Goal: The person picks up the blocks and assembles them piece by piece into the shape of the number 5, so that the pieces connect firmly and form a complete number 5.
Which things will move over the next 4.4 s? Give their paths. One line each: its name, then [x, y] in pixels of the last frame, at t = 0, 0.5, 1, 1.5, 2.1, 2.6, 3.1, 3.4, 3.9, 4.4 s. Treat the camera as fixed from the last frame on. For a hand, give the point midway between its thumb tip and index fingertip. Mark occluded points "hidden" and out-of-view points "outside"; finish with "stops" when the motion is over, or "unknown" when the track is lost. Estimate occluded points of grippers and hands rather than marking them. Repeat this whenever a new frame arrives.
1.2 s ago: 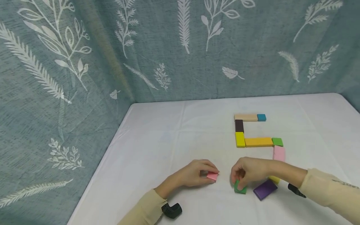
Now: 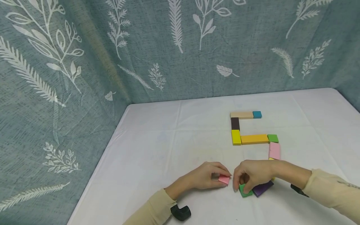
small pink square block: [224, 179] [225, 181] [229, 183] [232, 184] stops
left hand: [220, 179] [222, 180] [226, 182] [229, 184] [230, 184] [228, 180] [204, 156] [196, 148] [195, 149] [197, 143]
right hand: [231, 189] [228, 170] [237, 141] [253, 124] [267, 115] [269, 115] [273, 116] [275, 116] [267, 123] [262, 120]

